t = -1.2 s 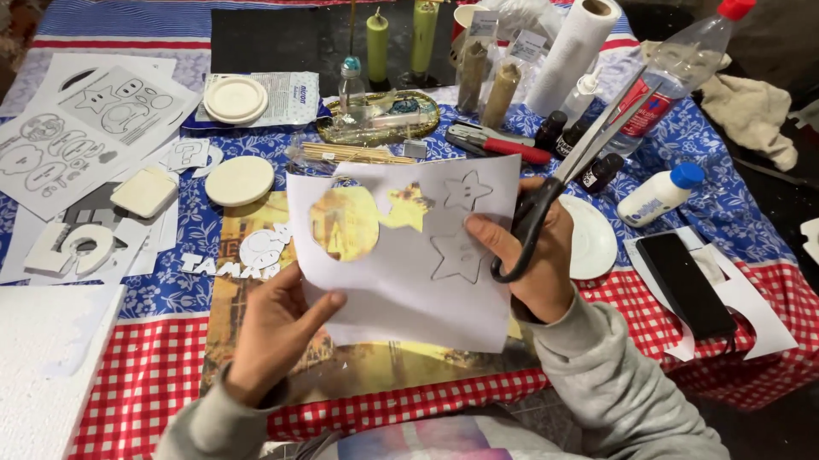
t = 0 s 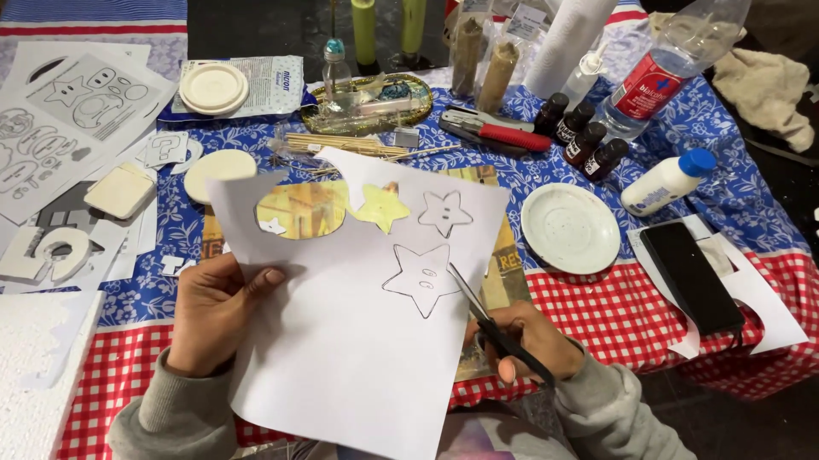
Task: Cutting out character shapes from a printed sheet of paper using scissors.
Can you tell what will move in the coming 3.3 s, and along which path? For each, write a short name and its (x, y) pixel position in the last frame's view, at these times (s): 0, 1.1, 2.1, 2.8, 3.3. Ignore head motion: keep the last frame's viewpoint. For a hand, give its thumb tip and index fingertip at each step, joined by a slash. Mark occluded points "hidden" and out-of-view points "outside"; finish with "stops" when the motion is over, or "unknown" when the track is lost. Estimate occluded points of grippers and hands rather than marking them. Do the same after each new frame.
white paper sheet with printed stars and cutouts: (358, 307) (355, 308) (374, 312) (369, 312) (367, 312)
black-handled scissors: (489, 325) (471, 316) (466, 284) (454, 255) (451, 252)
left hand: (274, 274)/(280, 258) (272, 285)/(274, 261) (303, 322)/(294, 298) (297, 320)/(289, 299) (294, 320)/(287, 302)
right hand: (506, 372)/(467, 346) (464, 360)/(460, 361) (438, 322)/(424, 303) (429, 348)/(419, 334) (433, 336)/(420, 330)

